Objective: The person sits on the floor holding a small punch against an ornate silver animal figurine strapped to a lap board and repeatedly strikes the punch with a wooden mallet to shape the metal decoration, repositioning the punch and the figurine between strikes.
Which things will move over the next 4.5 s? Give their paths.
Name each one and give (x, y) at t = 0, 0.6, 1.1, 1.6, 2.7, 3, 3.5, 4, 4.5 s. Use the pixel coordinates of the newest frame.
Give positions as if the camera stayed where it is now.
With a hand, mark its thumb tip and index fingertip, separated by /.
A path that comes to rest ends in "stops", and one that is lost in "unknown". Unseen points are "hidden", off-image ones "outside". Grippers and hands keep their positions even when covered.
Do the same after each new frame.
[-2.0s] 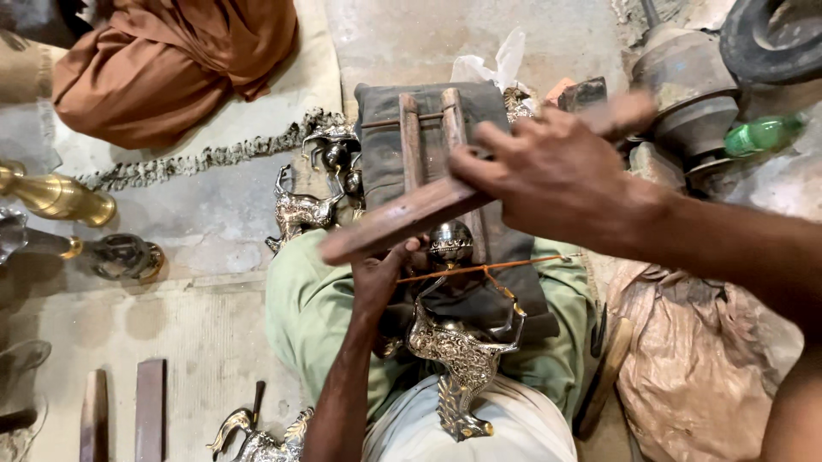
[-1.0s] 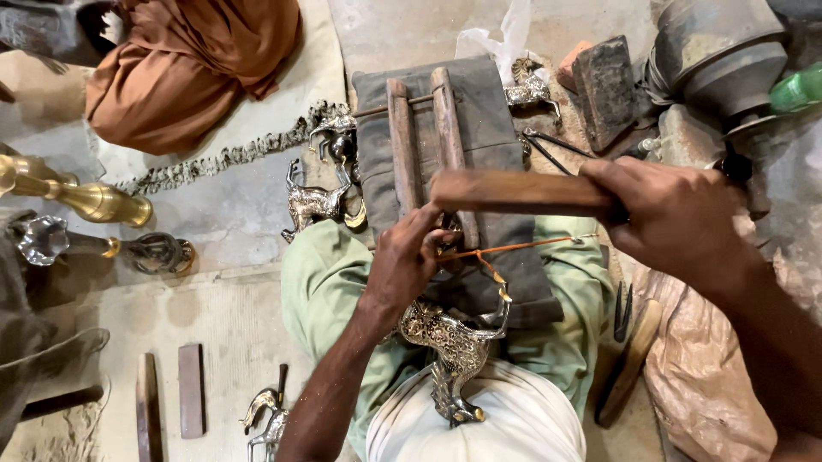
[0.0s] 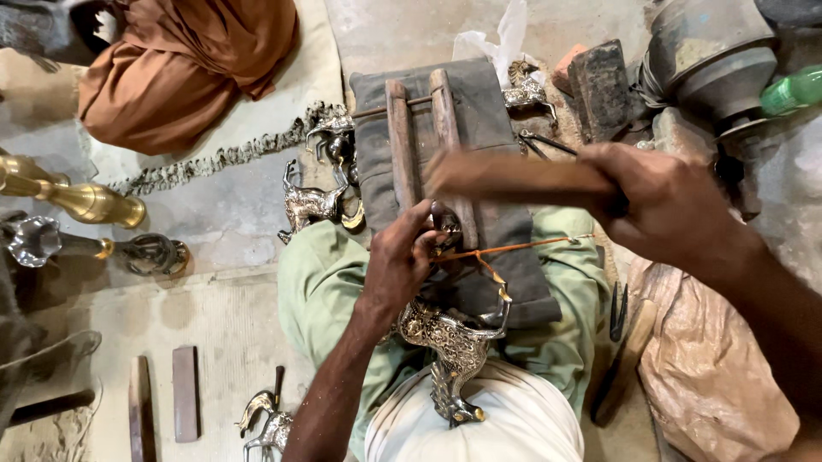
long wooden mallet stick: (574, 181) (592, 190) (589, 181) (577, 168) (552, 147) (535, 138) (524, 134) (532, 134) (544, 112)
small dark metal punch: (437, 217) (428, 226) (424, 226) (421, 227) (417, 229) (416, 225) (413, 223) (409, 234) (405, 227)
left hand: (419, 235)/(432, 206) (416, 238)/(429, 207) (420, 235)/(423, 209) (422, 235)/(422, 206) (421, 235)/(417, 211) (422, 234)/(415, 214) (423, 232)/(413, 219) (422, 230)/(410, 213) (421, 231)/(405, 209)
right hand: (588, 201)/(585, 163) (590, 200)/(577, 157) (583, 189)/(568, 152) (566, 163)/(541, 136) (544, 148)/(527, 120) (543, 144)/(533, 98) (529, 131)/(525, 96) (520, 146)/(501, 111) (502, 130)/(492, 97)

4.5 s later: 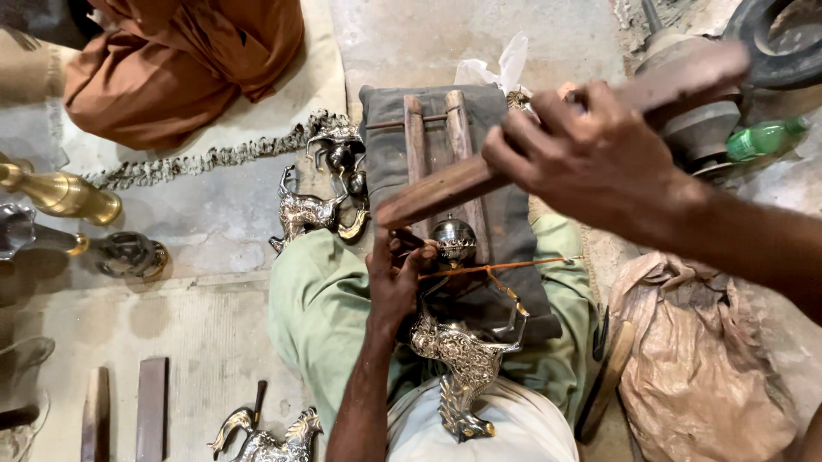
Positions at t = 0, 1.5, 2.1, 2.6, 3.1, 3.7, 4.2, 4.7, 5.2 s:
long wooden mallet stick: (563, 139) (446, 166) (505, 134) (498, 254) (540, 311) (479, 329) (498, 314) (538, 247) (553, 179)
small dark metal punch: (408, 240) (401, 243) (398, 244) (325, 296) (297, 297) (418, 216) (380, 201) (448, 194) (450, 194)
ornate silver horse figurine on a ball: (459, 350) (459, 350) (459, 350) (459, 350) (452, 349) (451, 329) (444, 334) (458, 318) (458, 318)
left hand: (424, 245)/(409, 222) (421, 249)/(396, 227) (419, 248)/(394, 232) (343, 292)/(312, 284) (305, 301)/(286, 285) (453, 243)/(419, 207) (409, 226)/(379, 191) (445, 220)/(452, 178) (448, 218)/(454, 178)
right hand: (521, 153)/(514, 121) (480, 173)/(454, 134) (470, 160)/(437, 124) (521, 298)/(525, 252) (512, 339)/(516, 313) (468, 334)/(458, 315) (484, 331)/(482, 314) (533, 287)/(545, 244) (562, 211)/(562, 170)

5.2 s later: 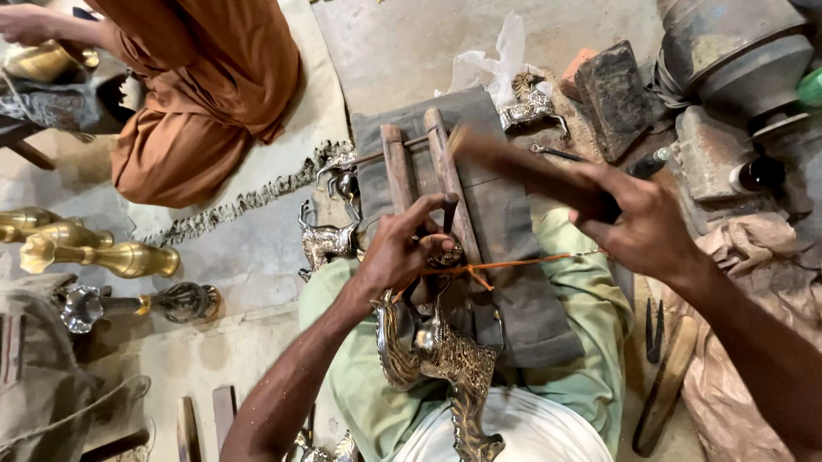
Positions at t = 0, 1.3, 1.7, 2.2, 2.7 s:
long wooden mallet stick: (559, 184) (552, 170) (557, 163) (561, 169) (562, 158)
small dark metal punch: (448, 216) (440, 220) (438, 219) (431, 220) (427, 221)
left hand: (450, 241)/(450, 198) (427, 235)/(437, 205) (427, 237)/(437, 203) (424, 237)/(431, 204) (421, 238)/(426, 201)
right hand: (573, 217)/(568, 171) (590, 185)/(583, 152) (588, 183)/(583, 146) (578, 172)/(573, 148) (579, 167)/(566, 139)

